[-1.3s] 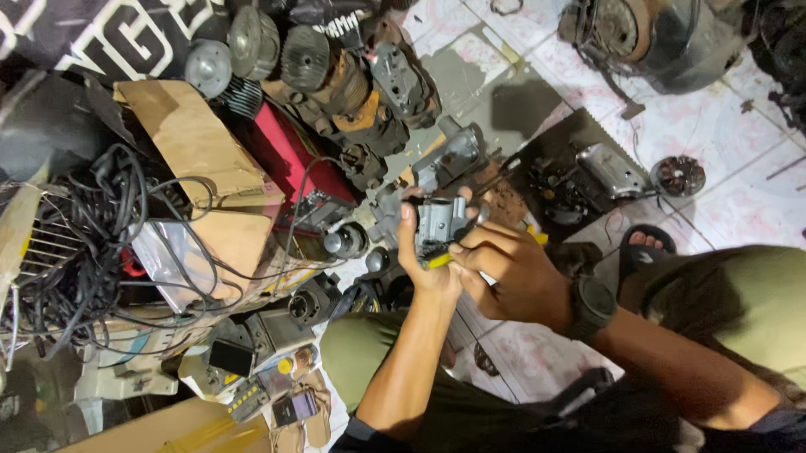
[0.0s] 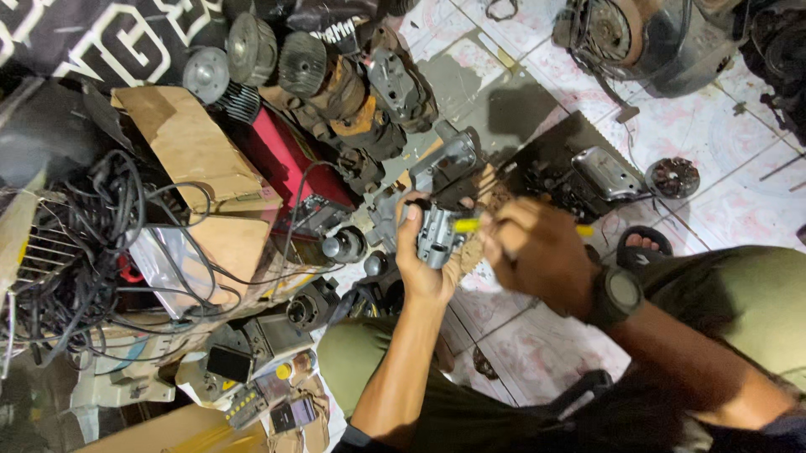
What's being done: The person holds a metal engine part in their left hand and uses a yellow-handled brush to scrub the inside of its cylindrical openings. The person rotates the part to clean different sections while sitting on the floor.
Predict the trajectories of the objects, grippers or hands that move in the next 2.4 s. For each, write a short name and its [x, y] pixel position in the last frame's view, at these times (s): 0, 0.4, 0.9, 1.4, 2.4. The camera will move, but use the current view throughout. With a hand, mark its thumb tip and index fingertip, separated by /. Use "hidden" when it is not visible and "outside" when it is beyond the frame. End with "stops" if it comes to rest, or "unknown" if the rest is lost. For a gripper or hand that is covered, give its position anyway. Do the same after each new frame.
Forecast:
yellow-handled brush: [523, 228] [515, 245] [526, 239] [538, 199] [515, 232]
left hand: [413, 206]/[422, 194] [419, 209]/[424, 194] [426, 206]/[428, 192] [416, 200]/[437, 181] [393, 200]/[456, 189]
right hand: [482, 236]/[498, 246] [471, 254]/[486, 262] [486, 249]/[499, 255] [519, 201]/[523, 192] [481, 235]/[484, 230]

